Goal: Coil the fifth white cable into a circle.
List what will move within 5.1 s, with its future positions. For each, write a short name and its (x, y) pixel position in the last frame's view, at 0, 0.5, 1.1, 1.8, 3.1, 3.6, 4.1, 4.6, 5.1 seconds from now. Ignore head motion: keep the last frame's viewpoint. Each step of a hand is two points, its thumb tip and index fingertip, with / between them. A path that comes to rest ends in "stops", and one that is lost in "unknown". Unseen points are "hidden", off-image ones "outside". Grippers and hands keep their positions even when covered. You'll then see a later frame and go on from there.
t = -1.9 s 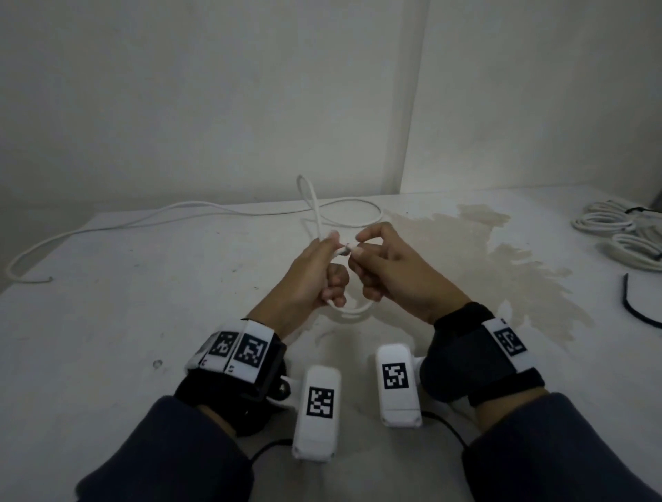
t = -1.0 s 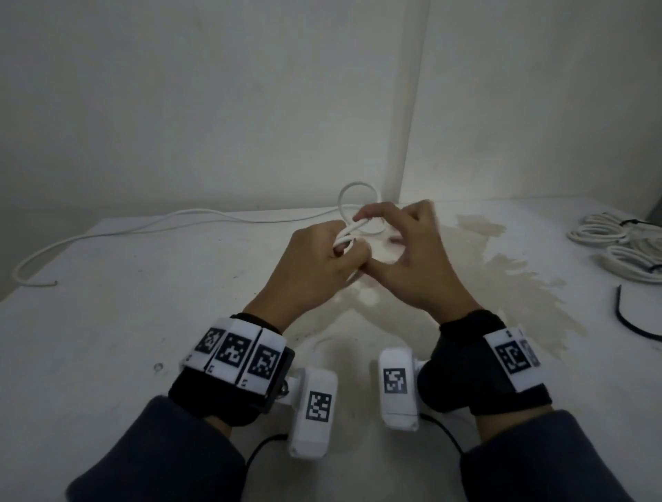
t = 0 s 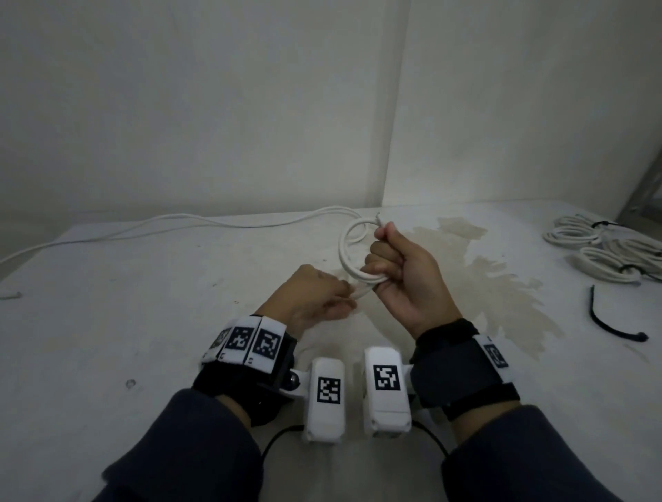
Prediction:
long white cable: (354, 254) (350, 267) (349, 272) (341, 270) (356, 265) (374, 244) (367, 259) (358, 275) (351, 283)
left hand: (353, 290)/(349, 297) (332, 244)/(346, 232) (363, 231)/(353, 263) (360, 234)/(338, 260) (353, 213)/(344, 250) (363, 293)/(364, 314) (339, 263)/(336, 243) (336, 242)/(350, 239) (355, 236)/(349, 265)
right hand: (386, 225)/(380, 236) (376, 242)/(382, 249) (354, 250)/(354, 237) (366, 241)/(375, 248) (366, 226)/(375, 259) (409, 214)/(414, 249) (398, 234)/(393, 252) (376, 245)/(393, 257) (361, 253)/(350, 234)

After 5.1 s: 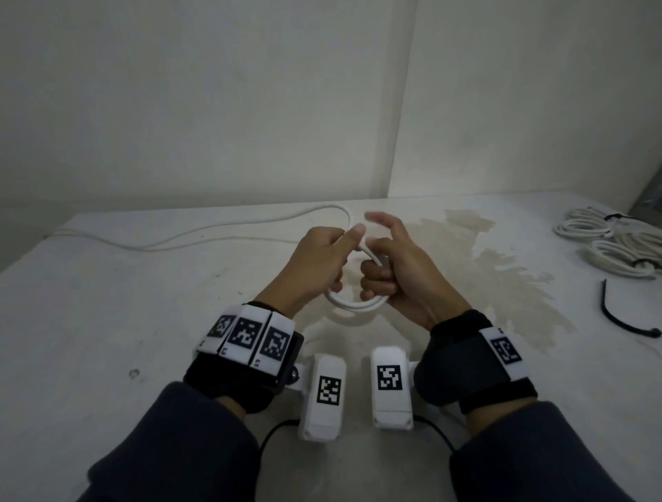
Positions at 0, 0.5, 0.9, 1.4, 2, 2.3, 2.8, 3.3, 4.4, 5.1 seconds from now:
long white cable: (357, 274) (344, 278) (348, 255) (335, 242) (345, 249) (352, 257) (413, 231) (355, 264) (342, 277) (323, 274)
left hand: (361, 226)/(355, 256) (371, 239)/(346, 266) (372, 209)/(368, 224) (327, 183)/(330, 206) (344, 192)/(343, 214) (346, 204)/(351, 226) (347, 261)/(337, 299) (324, 206)/(315, 199) (354, 219)/(357, 249) (359, 219)/(358, 233)
right hand: (367, 244)/(356, 224) (362, 244)/(354, 233) (367, 215)/(378, 242) (360, 226)/(329, 227) (365, 217)/(358, 246) (365, 221)/(373, 249) (456, 208)/(446, 230) (379, 229)/(389, 256) (350, 240)/(352, 255) (359, 226)/(373, 247)

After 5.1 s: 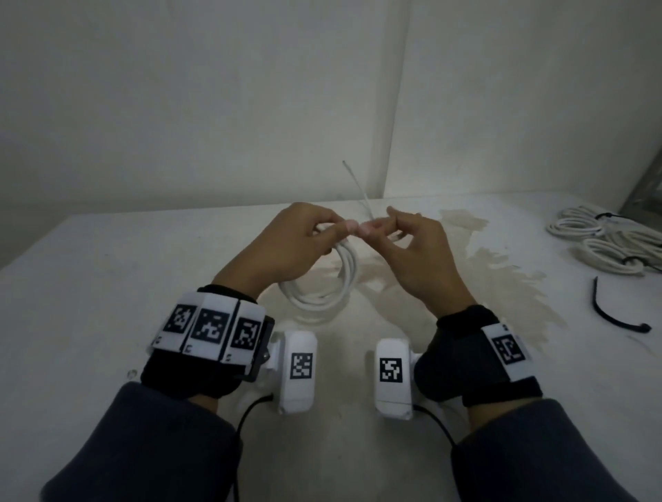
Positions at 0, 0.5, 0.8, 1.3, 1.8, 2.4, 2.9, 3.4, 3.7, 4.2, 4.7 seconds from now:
long white cable: (321, 273) (334, 248) (329, 249) (330, 251) (335, 254) (350, 228) (342, 248) (340, 263) (344, 268) (413, 249) (359, 261)
left hand: (356, 219)/(355, 232) (343, 178)/(350, 204) (333, 180)/(336, 213) (327, 178)/(329, 221) (332, 183)/(332, 224) (358, 274)/(357, 269) (299, 206)/(313, 205) (314, 215)/(334, 216) (328, 223)/(350, 230) (339, 240)/(352, 248) (319, 225)/(335, 237)
right hand: (356, 226)/(370, 246) (361, 209)/(374, 233) (356, 218)/(333, 221) (351, 218)/(330, 233) (352, 216)/(344, 241) (391, 201)/(381, 219) (375, 223)/(369, 241) (364, 229)/(351, 249) (356, 227)/(346, 238) (441, 227)/(432, 242) (368, 228)/(363, 240)

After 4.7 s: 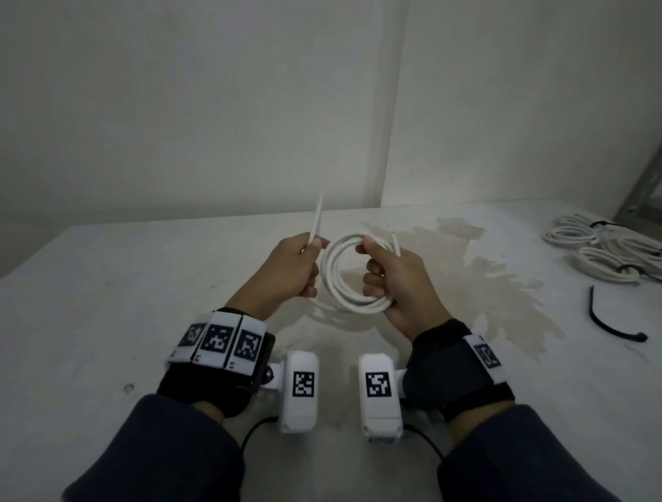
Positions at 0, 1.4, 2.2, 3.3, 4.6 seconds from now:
long white cable: (356, 272) (343, 290) (339, 282) (344, 282) (310, 259)
left hand: (316, 237)/(333, 249) (328, 232)/(345, 240) (306, 225)/(328, 254) (332, 221)/(335, 254) (329, 207)/(318, 232)
right hand: (365, 239)/(360, 251) (342, 255)/(339, 262) (365, 240)/(364, 242) (356, 236)/(352, 248) (362, 220)/(353, 225)

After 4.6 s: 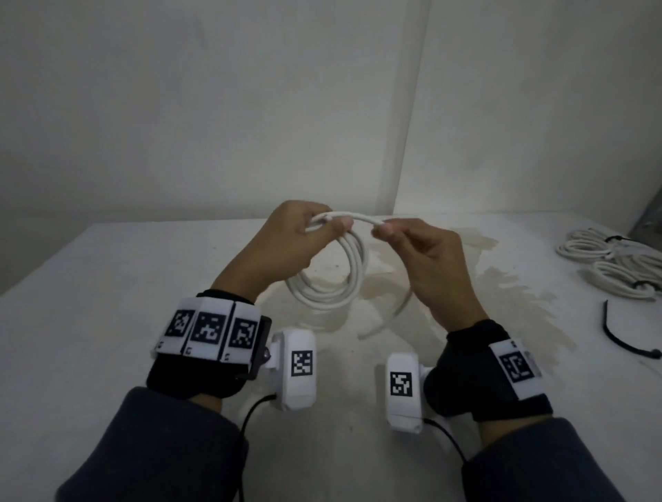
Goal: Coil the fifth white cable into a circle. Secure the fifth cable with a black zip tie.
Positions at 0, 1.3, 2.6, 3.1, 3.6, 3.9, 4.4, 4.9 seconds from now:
long white cable: (329, 263) (363, 304) (374, 286) (372, 285) (368, 289) (366, 286) (404, 294) (437, 305)
black zip tie: (618, 343) (618, 343) (618, 343) (618, 343) (618, 343) (618, 343) (618, 343) (536, 309)
left hand: (349, 214)/(337, 237) (376, 235)/(369, 269) (344, 243)/(373, 263) (348, 251)/(373, 263) (352, 245)/(362, 266) (359, 250)/(376, 262) (403, 246)/(397, 263) (434, 258)/(429, 273)
right hand: (380, 227)/(371, 231) (359, 269)/(343, 258) (385, 250)/(372, 246) (388, 249)/(375, 246) (379, 249)/(368, 246) (381, 248)/(367, 245) (419, 259)/(402, 261) (579, 305)/(589, 301)

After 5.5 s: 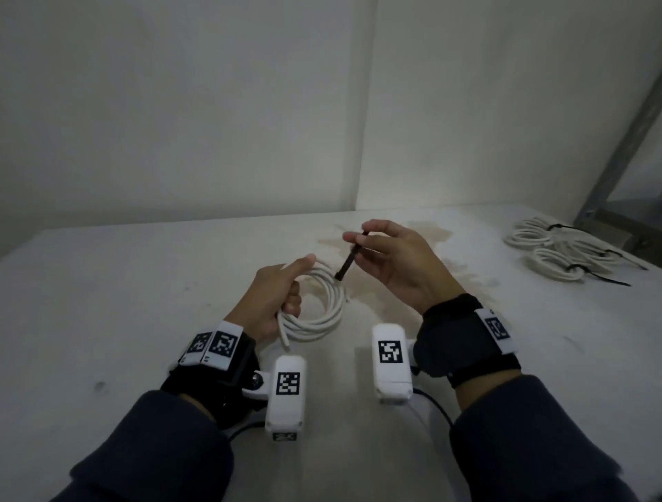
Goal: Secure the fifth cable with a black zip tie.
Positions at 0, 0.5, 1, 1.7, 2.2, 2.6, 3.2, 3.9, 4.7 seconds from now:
long white cable: (313, 301) (299, 299) (308, 299) (305, 298) (311, 297) (314, 296) (314, 296) (314, 300) (317, 305)
black zip tie: (353, 254) (316, 247) (313, 259) (304, 262) (310, 272) (315, 271) (317, 268) (310, 265) (314, 270)
left hand: (314, 257)/(298, 273) (295, 258)/(307, 261) (293, 247)/(299, 271) (292, 257)/(307, 259) (299, 252)/(313, 253) (306, 248)/(317, 245) (312, 242)/(326, 248) (311, 246)/(324, 253) (320, 242)/(315, 270)
right hand: (358, 239)/(365, 226) (311, 264)/(312, 253) (305, 273)/(309, 261) (312, 250)/(303, 253) (317, 247)/(312, 245) (320, 248)/(317, 244) (322, 244)/(316, 226) (317, 262)/(313, 236) (317, 250)/(320, 250)

